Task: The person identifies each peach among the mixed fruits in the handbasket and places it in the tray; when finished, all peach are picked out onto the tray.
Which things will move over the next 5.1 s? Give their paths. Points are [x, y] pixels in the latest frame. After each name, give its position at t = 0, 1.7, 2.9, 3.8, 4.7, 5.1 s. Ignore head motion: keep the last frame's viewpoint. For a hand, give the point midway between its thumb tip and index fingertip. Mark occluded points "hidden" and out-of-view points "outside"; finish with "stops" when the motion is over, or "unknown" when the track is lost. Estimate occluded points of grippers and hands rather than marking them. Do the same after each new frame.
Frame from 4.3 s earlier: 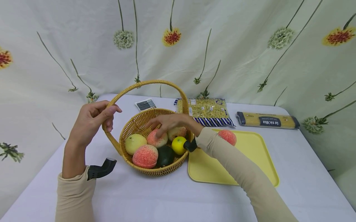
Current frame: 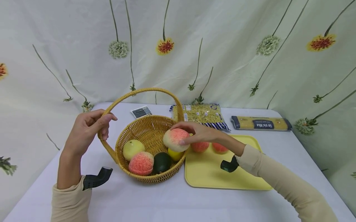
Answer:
pink and cream peach: [177, 139] [202, 146] [219, 142] [237, 136] [242, 138] [243, 140]
right hand: [169, 136] [192, 141] [209, 137] [227, 132] [232, 134] [234, 135]

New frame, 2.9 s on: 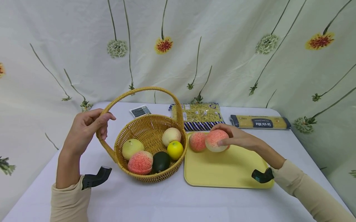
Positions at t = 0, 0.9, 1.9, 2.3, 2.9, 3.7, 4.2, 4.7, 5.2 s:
pink and cream peach: [217, 141] [236, 135] [241, 137] [242, 139] [242, 141] stops
right hand: [208, 137] [226, 131] [232, 133] [233, 134] [232, 136] [233, 137] [234, 137] [234, 132] [226, 126]

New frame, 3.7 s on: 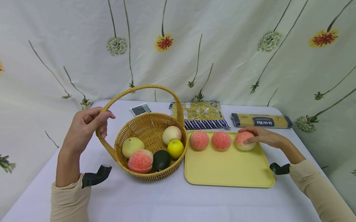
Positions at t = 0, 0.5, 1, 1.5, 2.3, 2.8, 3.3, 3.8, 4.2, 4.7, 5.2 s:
right hand: [234, 136] [235, 136] [235, 131] [227, 125] [189, 131] [166, 133] [144, 138] [133, 144] [129, 153] [129, 159] [129, 162]

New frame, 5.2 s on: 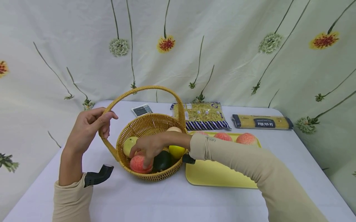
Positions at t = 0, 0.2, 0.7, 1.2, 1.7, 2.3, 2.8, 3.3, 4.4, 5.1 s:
red-pink peach: [141, 163] [141, 163] [143, 164] [143, 164] [142, 163] [143, 154] [152, 146] [165, 142] [192, 147] [199, 150]
right hand: [131, 162] [131, 163] [134, 164] [134, 164] [135, 163] [133, 152] [144, 146] [157, 141] [184, 145] [192, 148]

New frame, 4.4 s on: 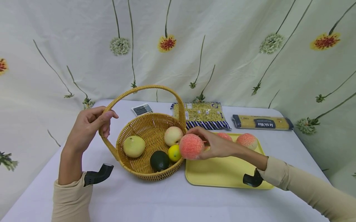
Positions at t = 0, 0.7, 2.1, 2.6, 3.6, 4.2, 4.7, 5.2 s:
red-pink peach: [192, 147] [199, 150] [204, 160] [204, 162] [201, 165] stops
right hand: [184, 145] [192, 148] [198, 160] [197, 161] [196, 164] [196, 163] [195, 160] [192, 149]

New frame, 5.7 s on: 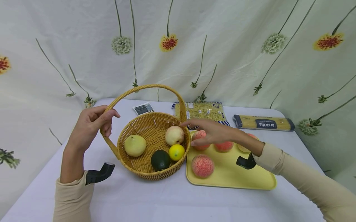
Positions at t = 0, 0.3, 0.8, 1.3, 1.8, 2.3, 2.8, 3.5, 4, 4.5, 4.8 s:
pale peach with pink blush: [175, 136] [175, 136] [175, 136] [175, 136] [175, 136] [173, 137] [173, 138] [173, 137] [169, 135] stops
right hand: [179, 135] [171, 131] [163, 131] [158, 127] [158, 127] [161, 135] [160, 135] [161, 137] [158, 132] stops

